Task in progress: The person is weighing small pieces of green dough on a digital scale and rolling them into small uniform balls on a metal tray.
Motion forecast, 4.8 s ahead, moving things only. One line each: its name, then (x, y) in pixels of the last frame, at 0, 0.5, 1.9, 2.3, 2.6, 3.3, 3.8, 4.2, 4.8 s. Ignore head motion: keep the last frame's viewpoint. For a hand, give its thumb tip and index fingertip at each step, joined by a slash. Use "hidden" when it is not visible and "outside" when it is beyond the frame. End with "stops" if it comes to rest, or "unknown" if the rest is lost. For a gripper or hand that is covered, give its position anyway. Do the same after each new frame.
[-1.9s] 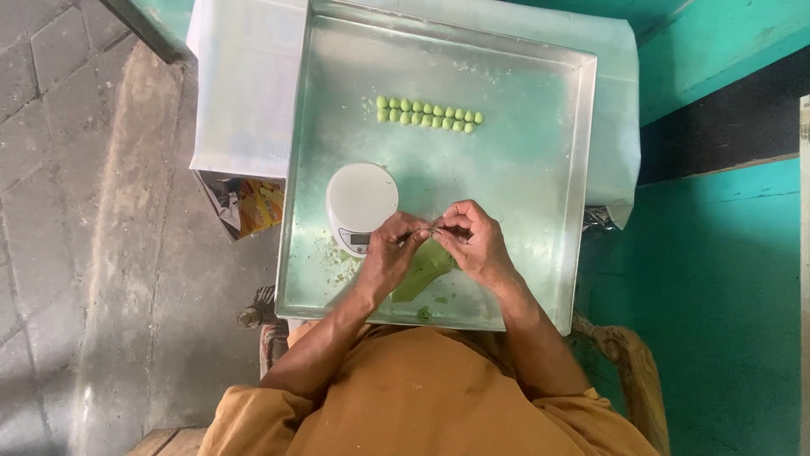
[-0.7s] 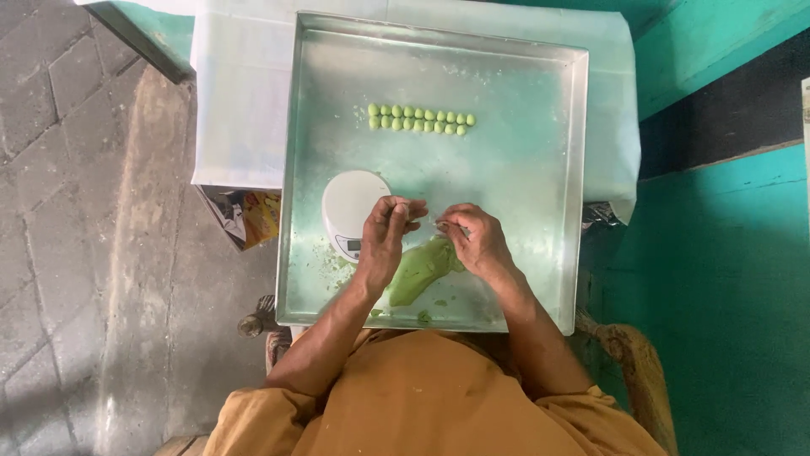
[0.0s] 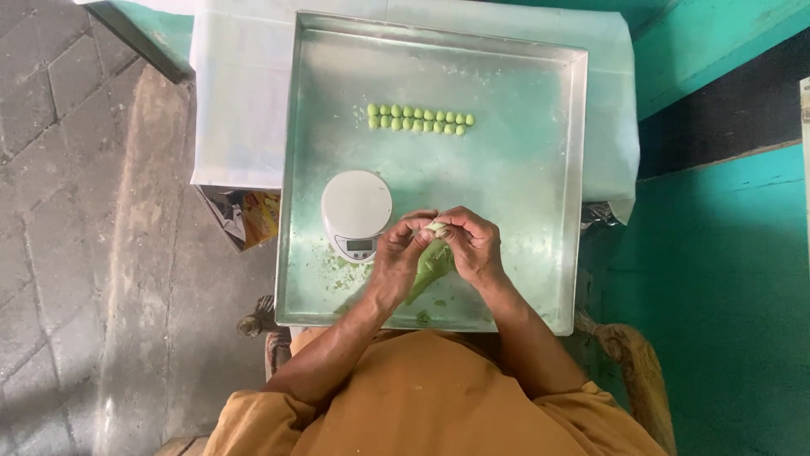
small green dough piece: (435, 228) (435, 229) (443, 235) (450, 232) (438, 237) (431, 247) (436, 248) stops
left hand: (433, 231)/(437, 228) (443, 240)/(433, 218) (438, 236)/(442, 227) (440, 236)/(446, 236) (432, 238)/(436, 231) (418, 235)/(426, 253) (422, 242)/(433, 256) (434, 242)/(433, 249) (442, 252)/(442, 255)
right hand: (437, 228)/(439, 220) (442, 233)/(434, 230) (442, 238)/(440, 233) (450, 235)/(461, 221) (452, 239)/(445, 235) (426, 249)/(432, 238) (431, 255)/(437, 244) (440, 254)/(438, 245) (443, 251)/(447, 235)

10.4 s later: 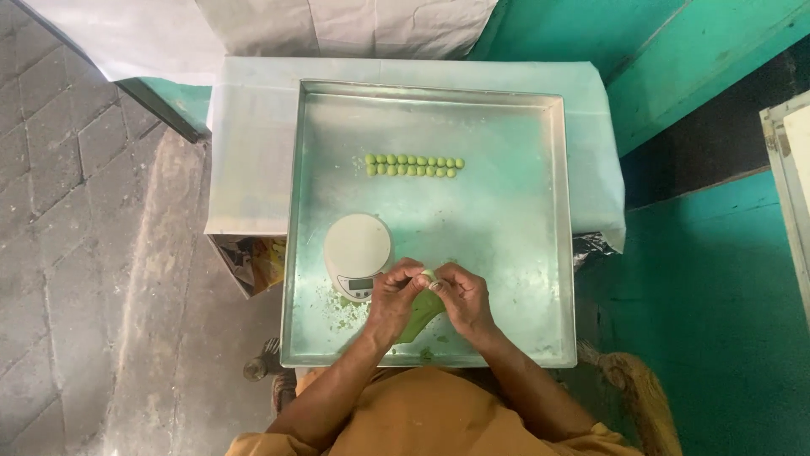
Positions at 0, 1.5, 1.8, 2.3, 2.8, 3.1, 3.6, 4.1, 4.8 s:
right hand: (432, 280)/(432, 280) (439, 281)/(441, 269) (435, 282)/(438, 274) (445, 278)/(438, 279) (430, 286)/(437, 277) (433, 281)/(433, 274) (432, 276)/(434, 279) (445, 279)/(434, 263) (444, 275)/(433, 267)

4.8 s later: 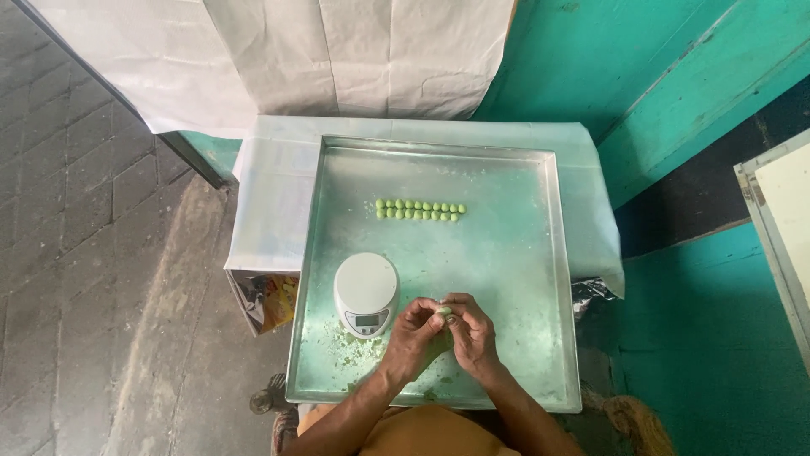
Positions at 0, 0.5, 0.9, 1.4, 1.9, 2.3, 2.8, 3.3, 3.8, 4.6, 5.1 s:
small green dough piece: (444, 312) (435, 307) (434, 312) (425, 313) (428, 310) (431, 313) (440, 314) (439, 323) (435, 322) (427, 317) (430, 317)
left hand: (440, 317)/(442, 311) (435, 316)/(439, 308) (435, 322)/(436, 298) (424, 320)/(428, 313) (419, 308)/(425, 320) (426, 318)/(439, 325) (435, 313)/(441, 319) (431, 318)/(435, 337) (427, 316)/(434, 330) (420, 319)/(426, 321) (432, 323)/(425, 311)

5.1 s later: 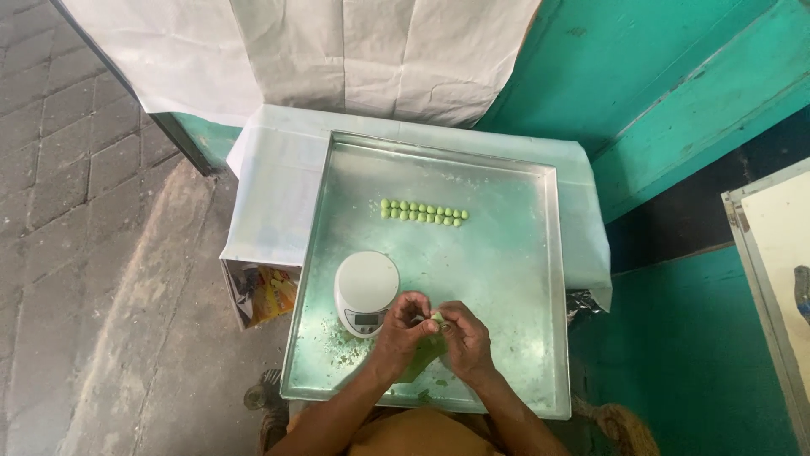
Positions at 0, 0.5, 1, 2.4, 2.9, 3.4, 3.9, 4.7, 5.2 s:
left hand: (439, 324)/(432, 311) (436, 316)/(435, 330) (440, 318)/(437, 336) (429, 321)/(440, 319) (428, 321)/(442, 325) (437, 319)/(453, 322) (446, 315)/(448, 332) (450, 322)/(455, 315) (441, 327)/(450, 289)
right hand: (442, 321)/(433, 315) (441, 328)/(442, 309) (455, 327)/(447, 319) (437, 323)/(438, 314) (438, 323)/(437, 312) (446, 321)/(441, 309) (449, 320)/(450, 312) (459, 322)/(452, 299) (459, 319)/(468, 274)

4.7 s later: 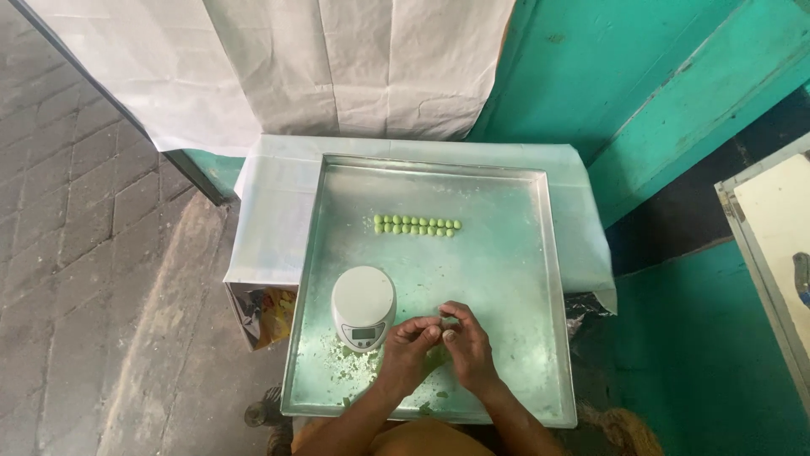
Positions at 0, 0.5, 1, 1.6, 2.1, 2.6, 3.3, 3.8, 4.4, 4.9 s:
left hand: (437, 330)/(443, 324) (424, 336)/(434, 298) (390, 335)/(420, 286) (383, 317)/(410, 264) (392, 311)/(410, 266) (383, 320)/(409, 272) (360, 305)/(382, 258) (409, 350)/(402, 289) (392, 341)/(413, 278) (381, 338)/(409, 276)
right hand: (447, 331)/(442, 309) (442, 327)/(451, 282) (421, 349)/(450, 283) (415, 343)/(438, 282) (412, 387)/(414, 308) (396, 299)/(409, 276) (382, 376)/(396, 295) (400, 365)/(401, 296) (414, 354)/(427, 288) (406, 350)/(420, 288)

